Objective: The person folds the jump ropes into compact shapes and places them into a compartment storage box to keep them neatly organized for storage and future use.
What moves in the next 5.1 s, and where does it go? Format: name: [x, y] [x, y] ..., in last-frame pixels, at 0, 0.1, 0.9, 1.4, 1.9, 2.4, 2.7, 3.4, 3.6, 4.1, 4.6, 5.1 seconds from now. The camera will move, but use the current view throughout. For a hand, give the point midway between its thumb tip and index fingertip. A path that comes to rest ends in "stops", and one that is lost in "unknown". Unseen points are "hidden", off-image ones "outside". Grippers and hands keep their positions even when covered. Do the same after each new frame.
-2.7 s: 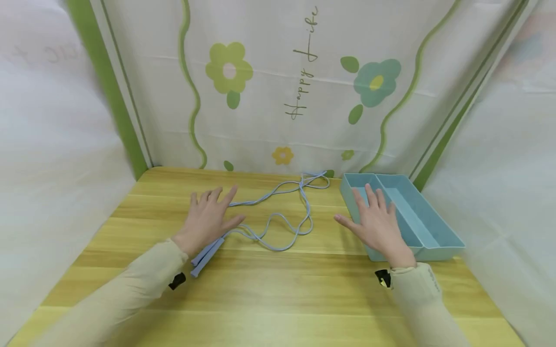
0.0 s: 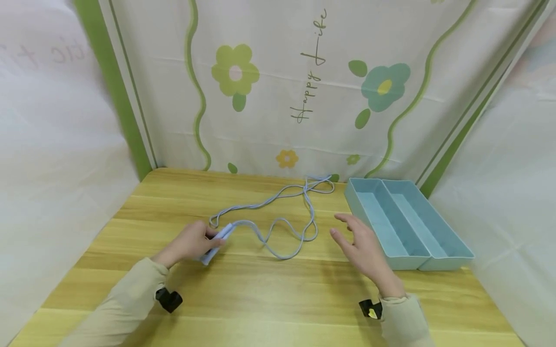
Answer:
light blue jump rope: [257, 231] [260, 228] [267, 222] [270, 223] [265, 227] [265, 218] [264, 201] [250, 187] [255, 190] [278, 197] [283, 201] [287, 204]
left hand: [222, 246] [227, 244] [261, 240] [263, 243] [251, 246] [247, 240] [244, 227] [246, 207] [253, 210] [278, 213] [287, 215] [292, 216]
right hand: [334, 224] [328, 224] [284, 219] [289, 219] [310, 222] [320, 209] [322, 210] [317, 211] [314, 213] [300, 218] [296, 213] [295, 208]

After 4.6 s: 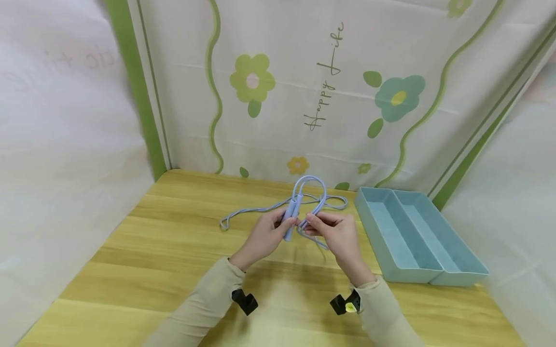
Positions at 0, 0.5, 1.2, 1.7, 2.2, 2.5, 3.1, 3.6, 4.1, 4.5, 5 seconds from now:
light blue jump rope: [295, 206] [298, 209] [297, 208] [296, 208] [284, 202] [278, 201] [282, 209] [279, 209] [281, 216] [295, 227] [302, 231]
left hand: [298, 220] [303, 221] [305, 218] [304, 220] [293, 213] [286, 212] [287, 224] [282, 223] [281, 228] [292, 237] [298, 239]
right hand: [307, 218] [306, 213] [306, 208] [304, 210] [294, 233] [298, 240] [302, 236] [298, 234] [305, 244] [309, 230] [307, 219]

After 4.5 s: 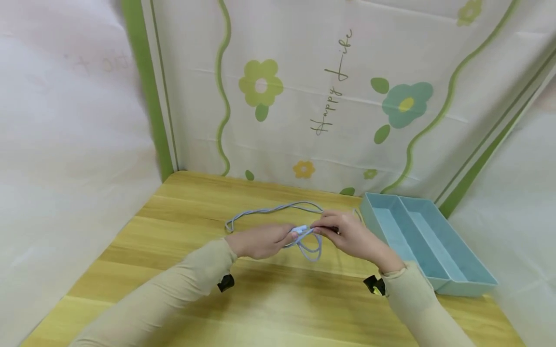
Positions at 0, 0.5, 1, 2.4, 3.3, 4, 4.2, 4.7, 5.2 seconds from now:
light blue jump rope: [300, 231] [307, 235] [308, 233] [287, 200] [299, 213] [298, 223] [297, 229] [303, 236] [304, 237]
left hand: [297, 241] [302, 244] [307, 234] [291, 200] [300, 222] [297, 229] [296, 234] [305, 239] [302, 237]
right hand: [314, 235] [313, 223] [312, 221] [302, 233] [306, 239] [307, 239] [309, 238] [309, 231] [311, 229]

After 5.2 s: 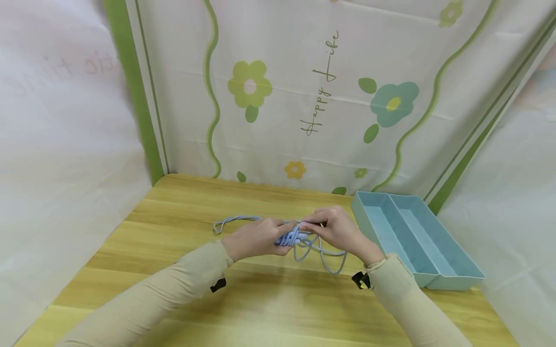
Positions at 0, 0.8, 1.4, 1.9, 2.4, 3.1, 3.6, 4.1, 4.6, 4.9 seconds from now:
light blue jump rope: [295, 237] [298, 237] [299, 240] [299, 236] [285, 211] [281, 206] [280, 206] [290, 219] [302, 225] [303, 226]
left hand: [293, 238] [301, 239] [300, 238] [301, 237] [293, 216] [285, 208] [287, 212] [292, 225] [301, 231] [300, 230]
right hand: [301, 229] [303, 223] [304, 228] [311, 232] [307, 236] [306, 238] [309, 238] [319, 238] [314, 239] [314, 235]

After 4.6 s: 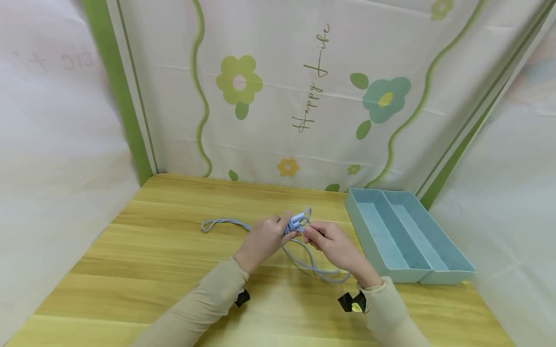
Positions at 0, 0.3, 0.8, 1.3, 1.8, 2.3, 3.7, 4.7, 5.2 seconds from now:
light blue jump rope: [295, 225] [296, 225] [292, 236] [294, 235] [292, 238] [291, 243] [285, 215] [274, 203] [273, 205]
left hand: [293, 230] [292, 230] [288, 241] [296, 238] [291, 240] [293, 244] [290, 216] [281, 205] [280, 208]
right hand: [307, 238] [307, 235] [302, 237] [300, 229] [300, 227] [302, 227] [305, 230] [289, 231] [291, 231]

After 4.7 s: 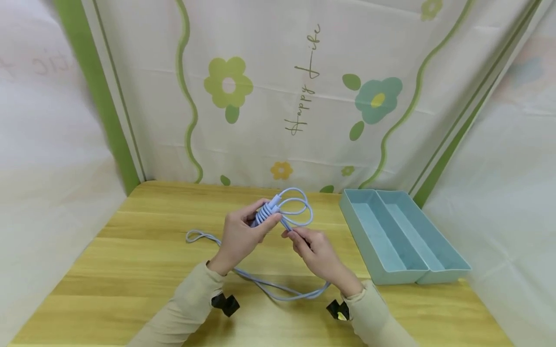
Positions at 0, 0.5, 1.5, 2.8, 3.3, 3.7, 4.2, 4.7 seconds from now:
light blue jump rope: [269, 211] [268, 213] [278, 229] [277, 238] [274, 232] [276, 236] [278, 238] [280, 233]
left hand: [277, 213] [276, 216] [281, 236] [275, 244] [274, 235] [274, 241] [274, 245] [275, 239]
right hand: [286, 239] [289, 239] [287, 247] [287, 251] [285, 240] [284, 237] [289, 227] [286, 221]

